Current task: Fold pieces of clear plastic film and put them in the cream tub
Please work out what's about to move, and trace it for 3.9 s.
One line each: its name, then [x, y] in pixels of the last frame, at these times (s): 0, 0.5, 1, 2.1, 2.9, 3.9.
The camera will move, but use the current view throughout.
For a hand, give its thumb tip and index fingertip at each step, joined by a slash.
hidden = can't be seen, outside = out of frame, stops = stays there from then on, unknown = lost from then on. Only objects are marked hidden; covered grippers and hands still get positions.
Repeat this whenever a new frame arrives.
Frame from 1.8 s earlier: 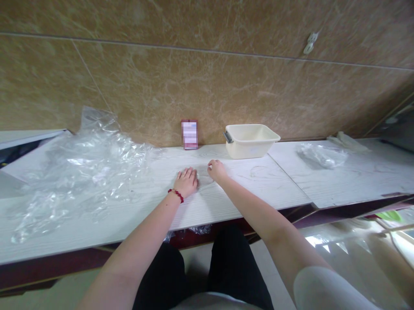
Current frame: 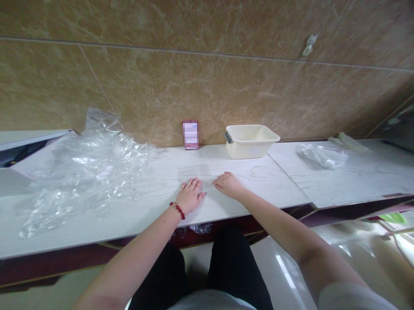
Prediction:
clear plastic film piece: [200, 179] [201, 179] [200, 176] [197, 169] [198, 166] [195, 164]
left hand: [204, 193]/[202, 182] [204, 188]/[202, 178] [202, 186]/[202, 176] [190, 167]/[193, 162] [190, 167]/[189, 163] [190, 165]/[188, 158]
right hand: [216, 186]/[212, 186] [215, 185]/[214, 186] [213, 179]/[212, 179] [205, 164]/[201, 162] [205, 160]/[205, 156] [203, 165]/[206, 164]

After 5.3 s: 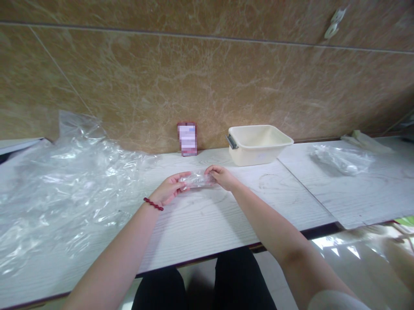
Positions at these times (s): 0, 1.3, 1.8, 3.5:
clear plastic film piece: [197, 181] [199, 189] [199, 190] [203, 176]
left hand: [188, 184]/[190, 173] [176, 175]/[187, 171] [194, 199]/[196, 174] [195, 191]/[195, 169]
right hand: [209, 173]/[205, 174] [212, 185]/[208, 175] [207, 184]/[203, 176] [210, 169]/[210, 168]

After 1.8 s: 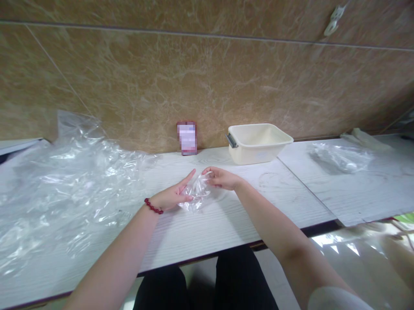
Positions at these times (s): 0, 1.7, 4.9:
clear plastic film piece: [199, 189] [204, 175] hidden
left hand: [194, 198]/[197, 173] [195, 190]/[195, 168] [194, 185]/[198, 178]
right hand: [207, 183]/[203, 176] [210, 168]/[210, 167] [250, 138]/[251, 139]

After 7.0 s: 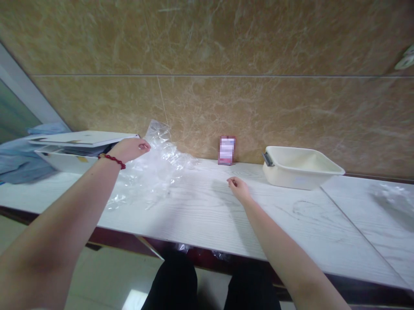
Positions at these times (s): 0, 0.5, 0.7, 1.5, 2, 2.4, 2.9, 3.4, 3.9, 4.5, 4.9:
clear plastic film piece: [141, 174] [162, 171] [187, 177] [217, 176] [220, 164] [220, 177] [222, 207] [224, 207] [227, 205] [221, 202] [217, 202]
left hand: [149, 150]/[148, 149] [179, 147]/[181, 146] [198, 160]/[200, 158] [212, 153]/[210, 151] [213, 143]/[211, 142] [208, 173]/[208, 172] [211, 228]/[211, 226] [223, 209]/[225, 200] [224, 208]/[222, 192] [198, 191]/[192, 186] [199, 189]/[197, 190]
right hand: [230, 182]/[227, 182] [226, 174]/[227, 166] [218, 168]/[220, 148] [234, 152]/[234, 152] [241, 148]/[239, 147] [239, 174]/[236, 173] [241, 226]/[235, 224] [238, 205]/[237, 197] [250, 199]/[246, 191] [237, 199]/[240, 188] [208, 205]/[211, 191]

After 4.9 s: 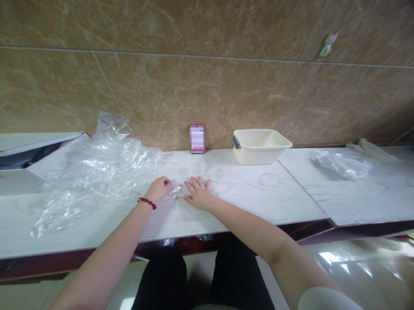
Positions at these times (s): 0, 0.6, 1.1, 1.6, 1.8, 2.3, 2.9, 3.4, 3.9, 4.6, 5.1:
clear plastic film piece: [193, 191] [193, 192] [194, 194] [195, 194] [195, 194] [195, 192] [195, 191] [195, 193] [193, 195] [193, 195] [199, 185]
left hand: [172, 182]/[170, 184] [178, 182]/[172, 173] [181, 194]/[179, 186] [181, 192]/[180, 189] [179, 190]/[181, 187] [184, 192]/[187, 188] [183, 197]/[186, 187] [183, 198]/[185, 186] [180, 208]/[184, 185] [185, 216]/[190, 186] [187, 190]/[189, 177]
right hand: [182, 196]/[185, 182] [186, 185]/[182, 174] [187, 185]/[183, 184] [199, 189]/[194, 190] [199, 188]/[194, 190] [200, 187]/[194, 189] [202, 182]/[197, 184] [186, 204]/[189, 189] [193, 202]/[195, 188] [193, 202]/[195, 188] [215, 175]/[218, 168]

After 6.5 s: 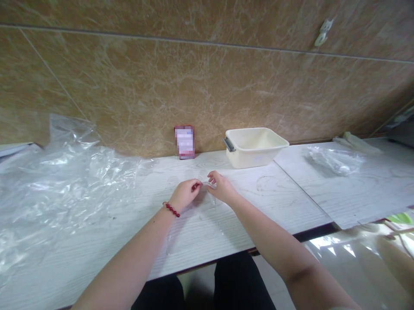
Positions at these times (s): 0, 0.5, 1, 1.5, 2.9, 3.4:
left hand: [201, 187]/[203, 187] [196, 186]/[196, 188] [194, 188]/[195, 187] [192, 188]/[194, 187] [196, 198]/[193, 186] [172, 238]/[176, 223]
right hand: [208, 188]/[208, 178] [209, 193]/[206, 186] [209, 194]/[205, 189] [209, 198]/[205, 188] [213, 202]/[207, 188] [214, 203]/[207, 189]

